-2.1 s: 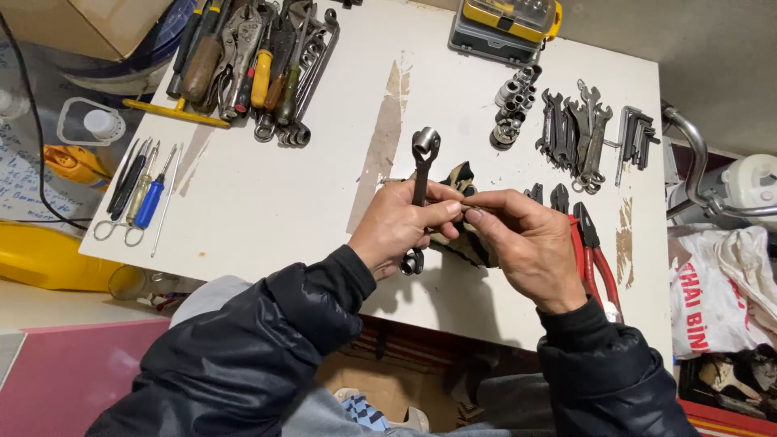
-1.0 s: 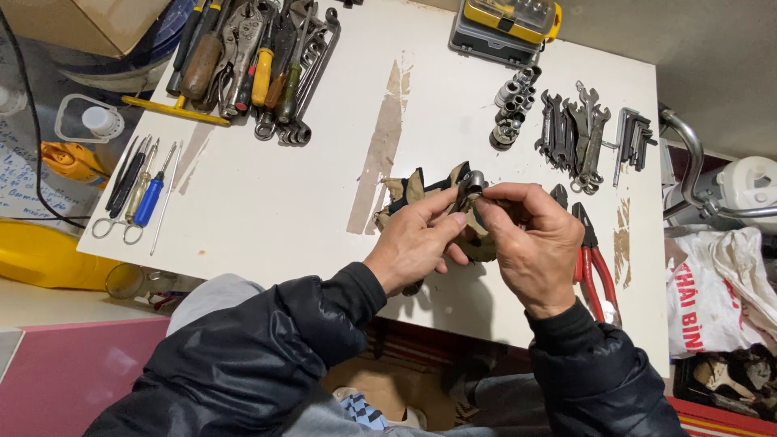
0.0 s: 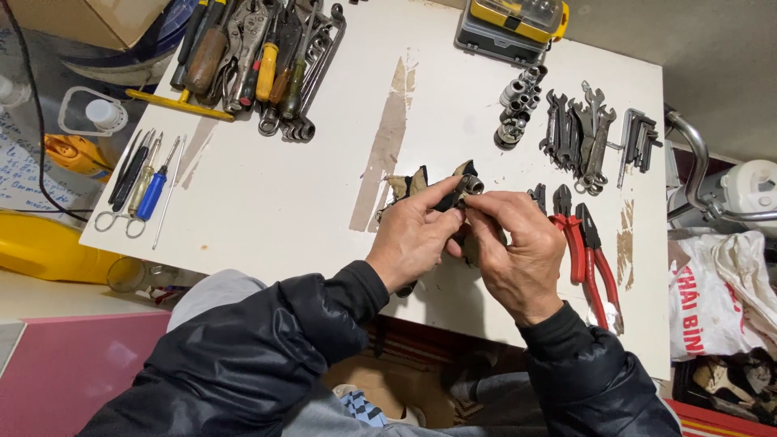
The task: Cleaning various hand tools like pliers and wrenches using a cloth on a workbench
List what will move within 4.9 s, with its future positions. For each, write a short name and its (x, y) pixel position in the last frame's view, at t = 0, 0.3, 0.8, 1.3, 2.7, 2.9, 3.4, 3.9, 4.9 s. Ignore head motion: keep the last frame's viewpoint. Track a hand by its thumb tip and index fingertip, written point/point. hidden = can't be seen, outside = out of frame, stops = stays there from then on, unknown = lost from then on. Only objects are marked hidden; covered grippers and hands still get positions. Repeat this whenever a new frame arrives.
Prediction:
double-ended swivel socket wrench: (447, 215) (451, 216) (452, 217) (456, 229) (447, 226) (441, 220) (438, 227) (436, 226) (423, 225)
left hand: (455, 214)/(459, 182) (464, 213)/(474, 186) (452, 202)/(463, 191) (466, 206)/(474, 197) (465, 196)/(464, 204) (447, 191)/(446, 206) (451, 190)/(452, 203) (446, 191)/(449, 205) (442, 195)/(444, 208)
right hand: (471, 206)/(465, 199) (481, 207)/(496, 185) (468, 213)/(470, 201) (478, 218)/(492, 181) (462, 224)/(479, 181) (479, 213)/(480, 190) (467, 219)/(459, 189) (489, 224)/(465, 198) (476, 217)/(454, 203)

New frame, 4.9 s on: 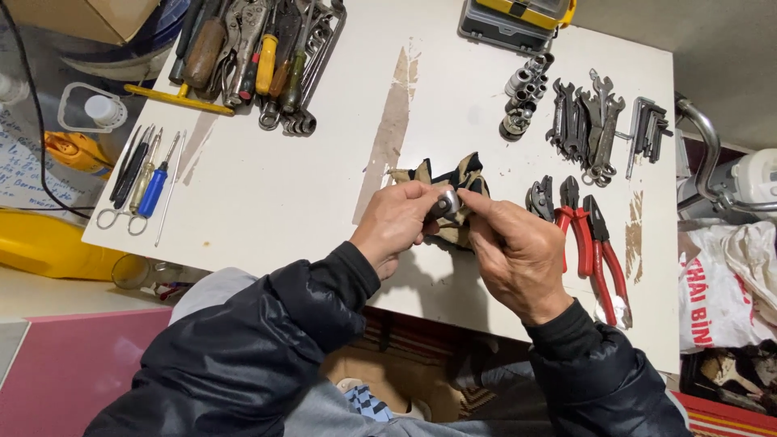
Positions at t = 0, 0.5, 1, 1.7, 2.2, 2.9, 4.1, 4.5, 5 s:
double-ended swivel socket wrench: (427, 220) (428, 216) (431, 211) (443, 217) (437, 221) (434, 225) (420, 222) (428, 215) (432, 226)
left hand: (447, 188)/(448, 202) (438, 188)/(434, 208) (433, 180)/(439, 197) (443, 194)/(443, 200) (439, 199)/(446, 202) (436, 196)/(438, 208) (423, 192)/(428, 205) (422, 195)/(427, 205) (436, 205)/(437, 210)
right hand: (481, 211)/(459, 197) (478, 213)/(459, 185) (470, 223)/(456, 206) (474, 217)/(466, 213) (473, 218)/(464, 211) (467, 224)/(459, 216) (464, 220)/(460, 209) (444, 227)/(444, 215) (467, 225)/(459, 218)

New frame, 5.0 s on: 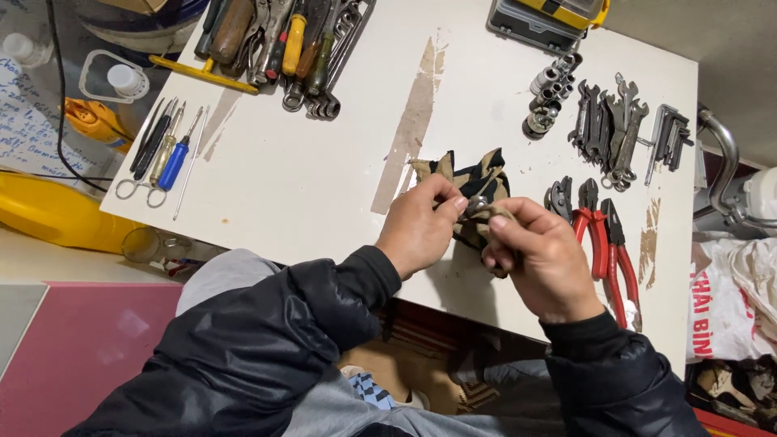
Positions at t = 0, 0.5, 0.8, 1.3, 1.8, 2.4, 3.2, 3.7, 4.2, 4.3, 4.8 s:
double-ended swivel socket wrench: (454, 218) (452, 224) (454, 228) (453, 218) (446, 225) (451, 222) (439, 219) (441, 230) (433, 248) stops
tan and black cloth: (470, 197) (468, 200) (470, 202) (468, 197) (466, 197) (469, 196) (462, 196) (469, 203) (485, 211) (477, 207) (478, 200)
left hand: (460, 198)/(459, 203) (465, 201)/(468, 210) (465, 205)/(468, 213) (458, 189)/(461, 196) (458, 202)/(456, 211) (455, 188)/(459, 196) (443, 183)/(440, 211) (449, 196)/(459, 211) (450, 188)/(463, 200) (456, 183)/(465, 197) (455, 188)/(468, 189)
right hand: (493, 219)/(484, 212) (512, 206)/(506, 199) (497, 212)/(487, 199) (488, 218)/(480, 213) (490, 218)/(481, 207) (489, 207)/(479, 196) (472, 218)/(456, 214) (505, 202)/(498, 192) (565, 185)/(565, 177) (504, 199)/(508, 188) (473, 237)/(478, 226)

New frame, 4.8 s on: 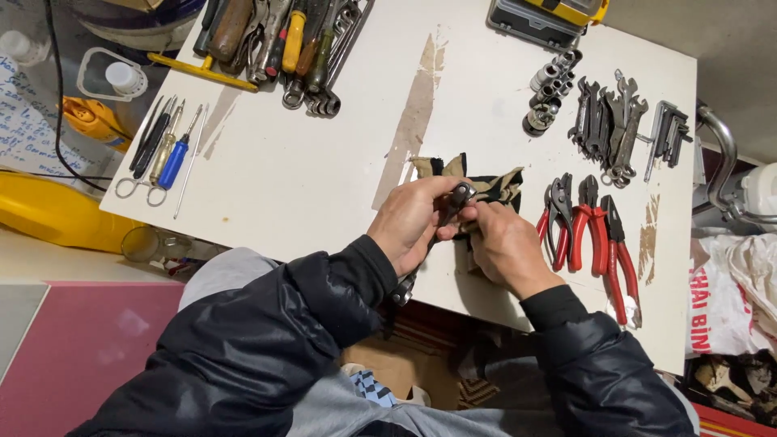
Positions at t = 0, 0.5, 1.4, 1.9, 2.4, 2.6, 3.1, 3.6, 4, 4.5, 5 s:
double-ended swivel socket wrench: (432, 240) (436, 234) (442, 218) (444, 230) (454, 248) (467, 253) (465, 254) (465, 249) (467, 246) (471, 248) (478, 226)
tan and black cloth: (480, 198) (459, 235) (484, 201) (539, 186) (506, 211) (518, 214) (508, 215) (513, 210) (515, 195) (516, 208) (515, 225)
left hand: (458, 185)/(470, 187) (454, 179)/(466, 178) (475, 207)/(479, 181) (463, 195)/(462, 189) (479, 223)/(492, 233) (498, 232)/(503, 216) (495, 230)/(506, 225) (498, 221)/(510, 220) (495, 219)/(513, 224) (497, 219)/(516, 226) (484, 223)/(479, 244)
right hand: (474, 235)/(479, 224) (458, 242)/(462, 209) (497, 186)/(493, 172) (579, 158)/(556, 160) (493, 188)/(503, 174) (528, 149)/(518, 153) (509, 160)/(500, 170) (517, 158)/(506, 154) (509, 180)/(515, 164) (511, 182)/(521, 163) (512, 216)/(512, 167)

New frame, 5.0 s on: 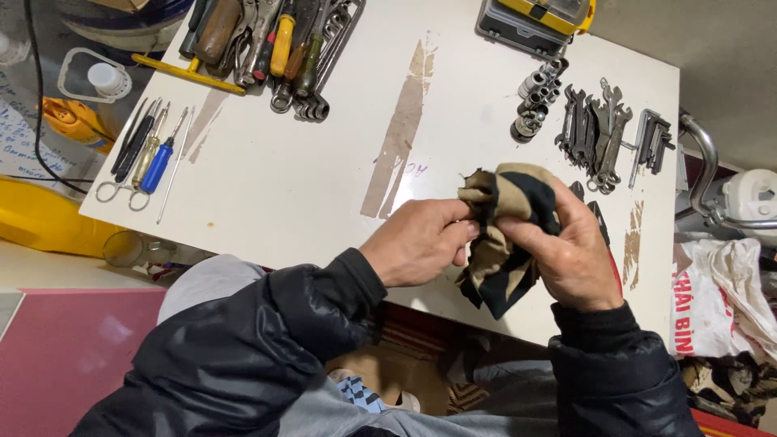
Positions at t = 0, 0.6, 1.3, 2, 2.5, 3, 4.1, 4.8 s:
double-ended swivel socket wrench: (467, 231) (466, 235) (458, 257) (446, 227) (458, 231) (471, 226) (477, 237) (480, 235)
tan and black cloth: (504, 231) (500, 235) (501, 224) (492, 254) (498, 252) (511, 239) (536, 205) (541, 204)
left hand: (473, 228)/(468, 250) (470, 231)/(468, 257) (488, 232)/(489, 247) (452, 226)/(442, 243) (455, 232)/(459, 250) (486, 238)/(488, 249) (493, 222)/(504, 241) (494, 217)/(507, 232)
right hand: (501, 221)/(501, 173) (495, 195)/(496, 199) (507, 212)/(504, 166) (476, 241)/(471, 227) (485, 241)/(484, 222) (512, 205)/(508, 190) (561, 181)/(558, 151) (563, 174)/(553, 144)

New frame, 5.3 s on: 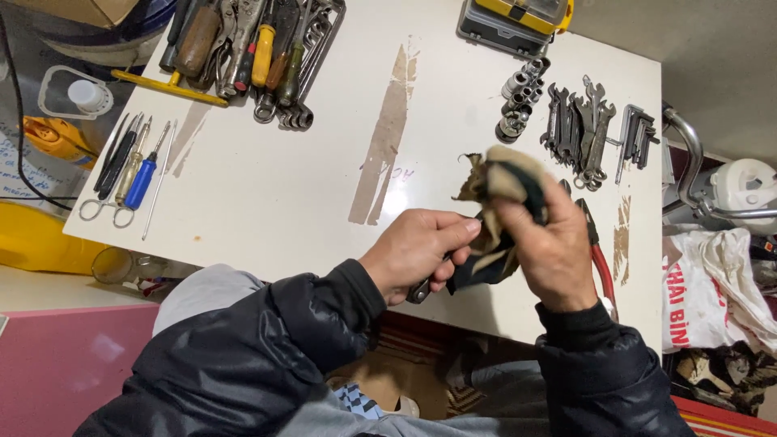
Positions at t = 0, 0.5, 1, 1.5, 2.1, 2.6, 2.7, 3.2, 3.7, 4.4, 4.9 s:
double-ended swivel socket wrench: (463, 240) (459, 238) (464, 238) (458, 248) (461, 235) (465, 235) (463, 236) (456, 230) (461, 221) stops
tan and black cloth: (498, 212) (498, 216) (508, 218) (506, 215) (497, 245) (494, 230) (491, 237) (485, 244) (509, 207) (497, 212) (492, 208)
left hand: (470, 227)/(482, 240) (469, 221)/(487, 234) (481, 215)/(498, 237) (473, 222)/(487, 240) (457, 238)/(455, 258) (472, 238)/(481, 248) (467, 240)/(474, 248) (458, 236)/(457, 233) (455, 222)/(469, 225) (451, 228)/(458, 224) (449, 225)/(457, 222)
right hand: (485, 195)/(489, 157) (487, 193)/(503, 154) (541, 166)/(533, 162) (509, 177)/(510, 163) (475, 222)/(476, 207) (490, 199)/(486, 184) (483, 203)/(481, 187) (472, 214)/(473, 211) (524, 174)/(509, 155) (476, 192)/(491, 178) (513, 176)/(506, 161)

